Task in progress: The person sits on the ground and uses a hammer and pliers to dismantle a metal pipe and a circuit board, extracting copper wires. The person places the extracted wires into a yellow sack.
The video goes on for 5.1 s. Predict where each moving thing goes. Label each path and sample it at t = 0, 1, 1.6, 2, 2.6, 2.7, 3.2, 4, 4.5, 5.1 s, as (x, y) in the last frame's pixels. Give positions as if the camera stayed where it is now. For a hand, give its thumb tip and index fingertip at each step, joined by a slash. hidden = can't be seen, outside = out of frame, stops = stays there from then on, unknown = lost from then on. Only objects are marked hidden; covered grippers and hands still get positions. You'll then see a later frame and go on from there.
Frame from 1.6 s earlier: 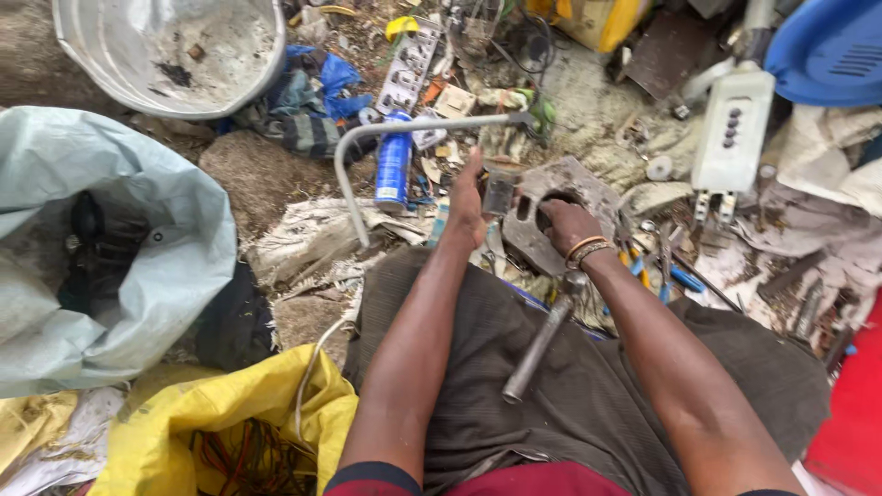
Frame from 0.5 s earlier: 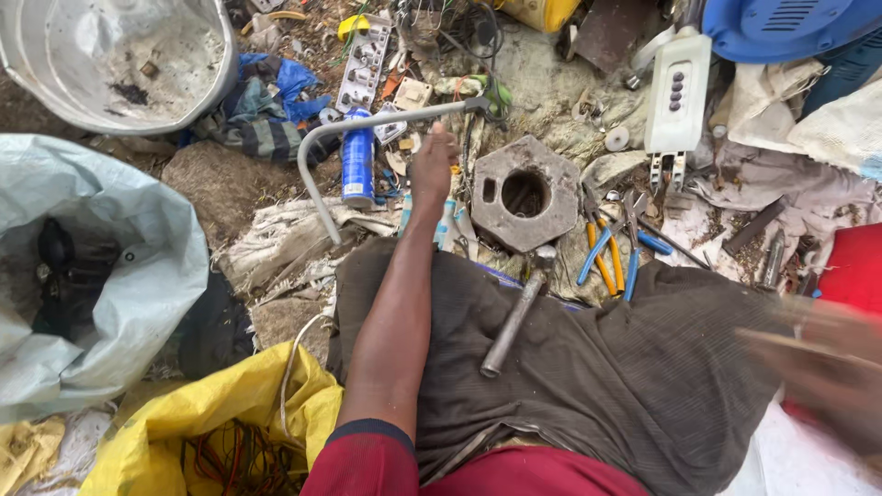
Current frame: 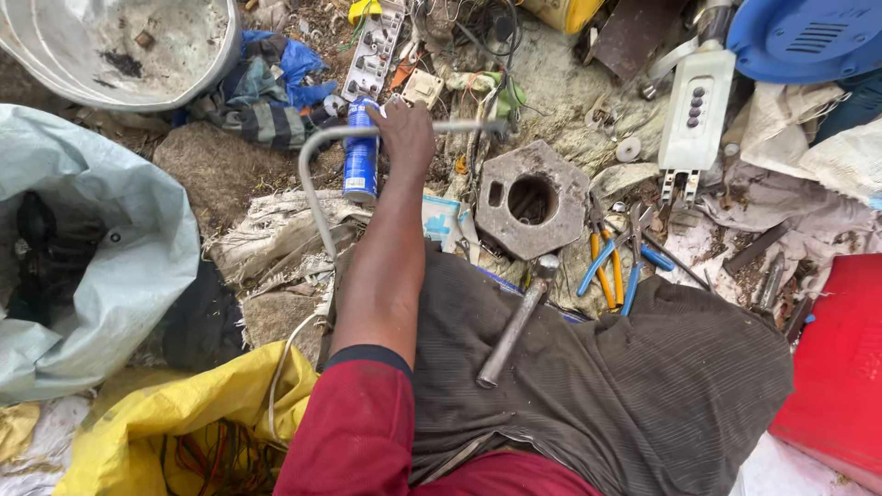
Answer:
bent grey metal pipe: (361, 131) (494, 106) (51, 245) (143, 205) (114, 254) (122, 258) stops
light blue woven sack: (80, 251) (80, 251) outside outside (120, 274) (131, 282) (35, 312) (91, 295) stops
small white square plate: (394, 115) (394, 115) (394, 115) (394, 115) (394, 115) (394, 115) (394, 115) (394, 115) (387, 104) (444, 94)
right hand: (804, 428)/(837, 428) (586, 280)/(597, 241) (187, 354)/(143, 280) (248, 267)/(244, 227) (109, 297)/(114, 244) (155, 310)/(163, 269) (228, 316)/(228, 280) (568, 382)/(574, 371) (568, 369)/(574, 361) (568, 362)/(571, 352)

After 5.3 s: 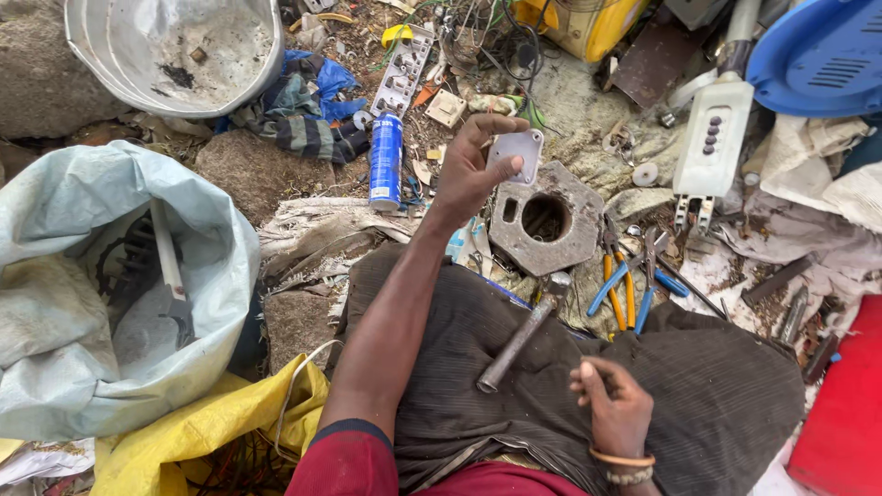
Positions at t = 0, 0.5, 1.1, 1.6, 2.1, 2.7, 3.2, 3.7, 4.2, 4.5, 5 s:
small white square plate: (515, 156) (605, 216) hidden hidden hidden hidden hidden hidden hidden hidden hidden
black power cable: (517, 58) (517, 58) (517, 58) (512, 54) (586, 251) (538, 262) (529, 276) (529, 276) (576, 296) (561, 289) (268, 267)
brown circuit board with tangled wires: hidden hidden (466, 29) (471, 25) (592, 41) (615, 132) (644, 104) (548, 210) stops
green circuit board with heat sink and wires: hidden hidden hidden hidden (521, 141) (525, 136) (470, 76) (491, 118) (511, 128) stops
left hand: (516, 159)/(511, 127) (502, 175)/(513, 173) (439, 139)/(454, 137) (459, 131)/(469, 133) (508, 153)/(520, 178) (492, 174)/(502, 168) (364, 119)/(331, 110) (461, 177)/(445, 167) (543, 296)/(547, 288) (575, 268)/(582, 255) (118, 256)/(83, 231)
right hand: (586, 366)/(584, 357) (603, 218)/(639, 197) (518, 179)/(518, 175) (519, 58)/(514, 73) (579, 291)/(566, 300) (595, 198)/(631, 172) (703, 103)/(699, 117) (610, 237)/(625, 231) (572, 300)/(577, 279) (540, 309)/(552, 281) (565, 282)/(562, 278)

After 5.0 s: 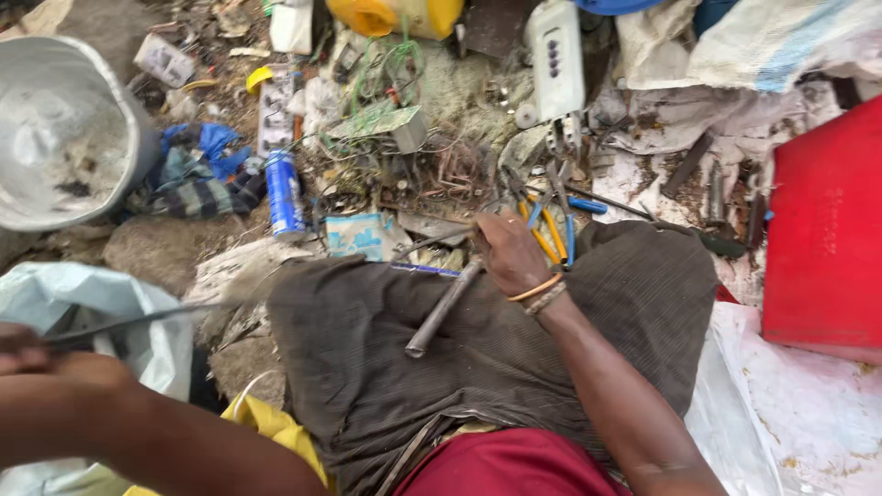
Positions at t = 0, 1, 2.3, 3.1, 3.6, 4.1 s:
metal-handled hammer: (449, 299) (449, 299) (449, 299) (449, 299) (460, 304) (526, 300)
black power cable: (145, 320) (258, 154) (309, 209) (322, 163) (324, 167) (328, 171)
left hand: outside (167, 176)/(164, 179) (397, 216)/(407, 219) (453, 214)/(461, 216) (450, 195)/(444, 202) (462, 198)/(449, 200)
right hand: (469, 237)/(466, 235) (484, 208)/(518, 178) (469, 264)/(476, 246) (460, 212)/(447, 223) (463, 276)/(487, 270) (509, 263)/(507, 267)

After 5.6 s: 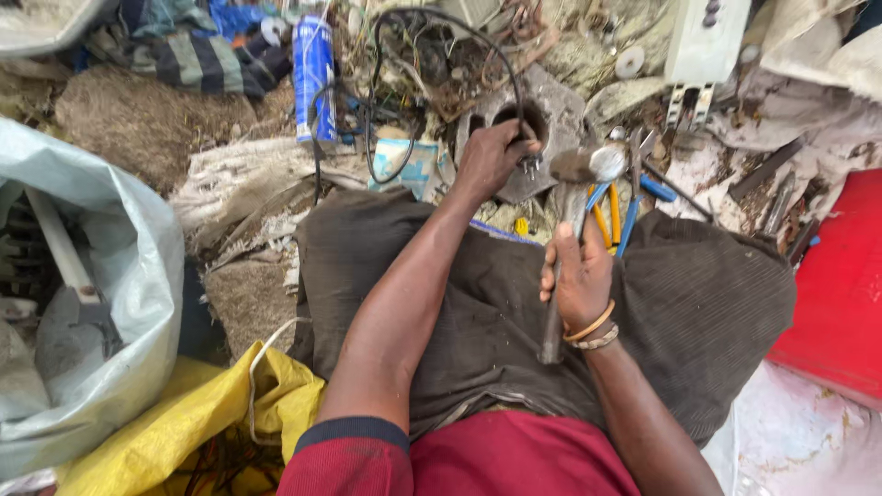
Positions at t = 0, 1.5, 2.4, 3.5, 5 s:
metal-handled hammer: (568, 248) (556, 255) (551, 251) (587, 250) (599, 222)
right hand: (560, 225)/(552, 222) (551, 230)/(545, 225) (544, 227)/(541, 226) (573, 210)/(585, 197) (539, 198)/(542, 200)

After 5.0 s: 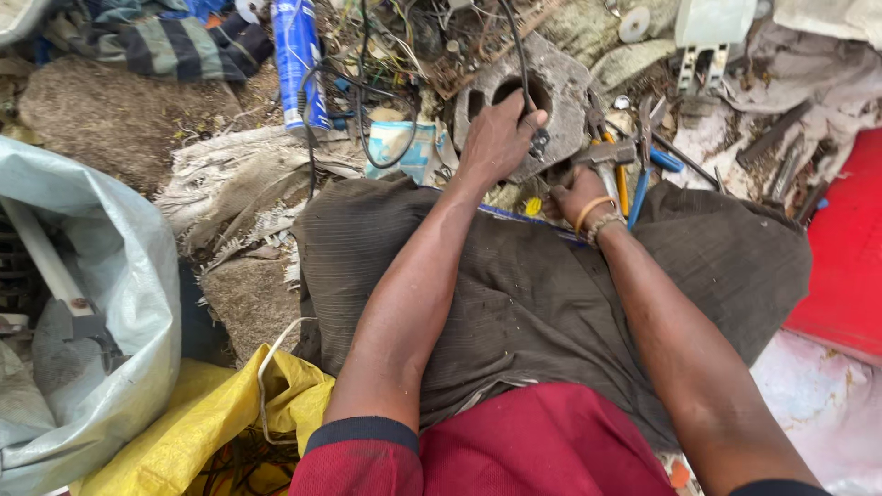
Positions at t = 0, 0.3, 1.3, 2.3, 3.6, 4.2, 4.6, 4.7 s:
metal-handled hammer: (611, 190) (611, 190) hidden hidden (620, 214) (584, 218) (596, 226) (591, 231)
black power cable: (361, 72) (361, 77) (397, 63) (367, 36) (360, 61) stops
left hand: (546, 113)/(531, 109) (545, 112)/(528, 105) (543, 110)/(522, 108) (528, 119)/(513, 109) (531, 107)/(504, 110) stops
right hand: (542, 174)/(544, 176) (531, 194)/(535, 183) (537, 200)/(533, 195) (557, 38)/(541, 22) (599, 220)/(627, 171) (563, 219)/(594, 174) (587, 214)/(604, 179) (583, 212)/(586, 186)

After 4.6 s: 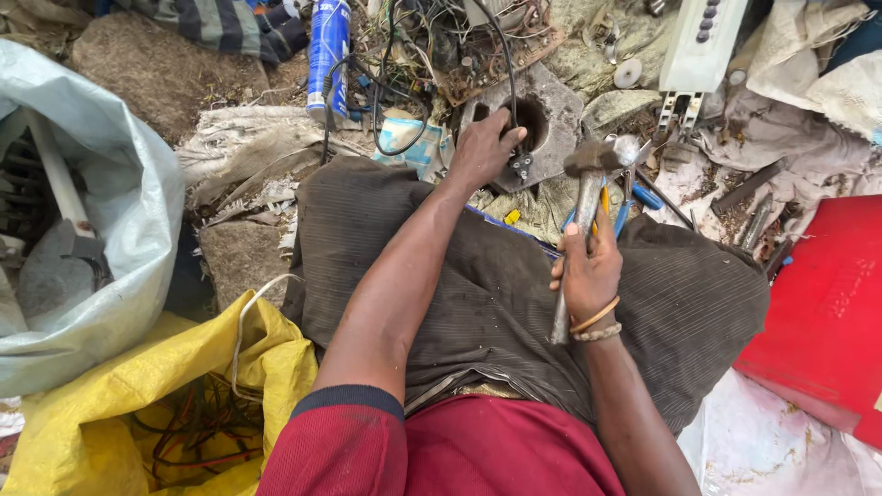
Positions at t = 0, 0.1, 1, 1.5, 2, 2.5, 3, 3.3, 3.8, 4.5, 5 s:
metal-handled hammer: (576, 241) (572, 248) (545, 261) (546, 262) (550, 271) stops
black power cable: (382, 69) (381, 69) (390, 46) (516, 8) (375, 84) (380, 69) (387, 50) (378, 70) (377, 74) (380, 58) (396, 18)
left hand: (530, 126)/(507, 124) (531, 127)/(506, 128) (560, 148)/(543, 150) (548, 146)/(547, 126) (509, 101)/(503, 115) (513, 108)/(506, 115) (511, 111)/(502, 96) (510, 113)/(500, 123) (510, 113)/(500, 124) (503, 112)/(490, 126) (504, 112)/(491, 114)
right hand: (569, 229)/(588, 201) (566, 228)/(572, 208) (542, 203)/(531, 196) (552, 193)/(539, 184) (535, 193)/(540, 190) (532, 188)/(553, 179) (534, 184)/(555, 170) (533, 186)/(562, 179) (545, 188)/(561, 185) (616, 171)/(600, 157) (574, 177)/(580, 167)

